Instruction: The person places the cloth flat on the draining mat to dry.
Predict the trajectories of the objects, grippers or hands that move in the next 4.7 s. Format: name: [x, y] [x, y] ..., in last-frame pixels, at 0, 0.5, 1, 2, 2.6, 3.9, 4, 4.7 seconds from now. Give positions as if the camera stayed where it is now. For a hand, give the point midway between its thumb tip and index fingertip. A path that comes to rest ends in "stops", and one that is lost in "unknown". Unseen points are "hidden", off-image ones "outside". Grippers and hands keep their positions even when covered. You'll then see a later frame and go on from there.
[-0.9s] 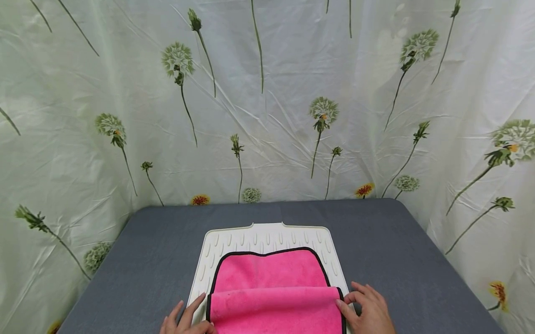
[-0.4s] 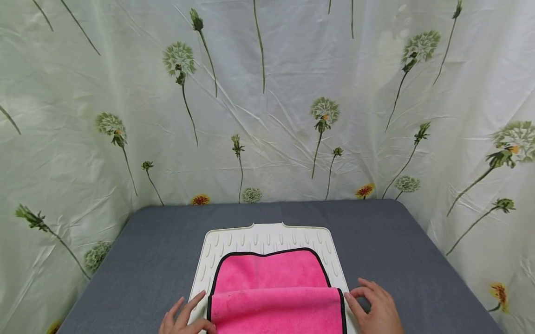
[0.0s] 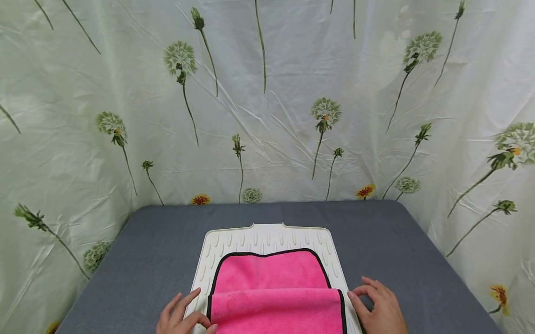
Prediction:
left hand: [211, 329] [203, 317] [203, 294] [215, 273] [218, 271] [217, 275] [216, 276] [212, 274]
right hand: [350, 299] [348, 292] [343, 280] [329, 265] [325, 267] [318, 268] stops

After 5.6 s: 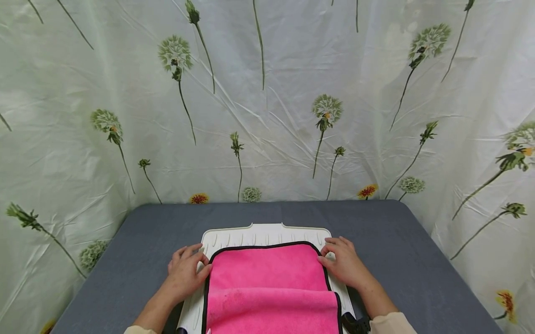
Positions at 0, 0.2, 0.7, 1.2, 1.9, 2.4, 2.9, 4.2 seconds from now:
pink cloth with black trim: [270, 293] [270, 292] [270, 289] [270, 286] [270, 283] stops
right hand: [320, 262] [320, 260] [319, 257] [318, 254] [316, 248] [317, 246] stops

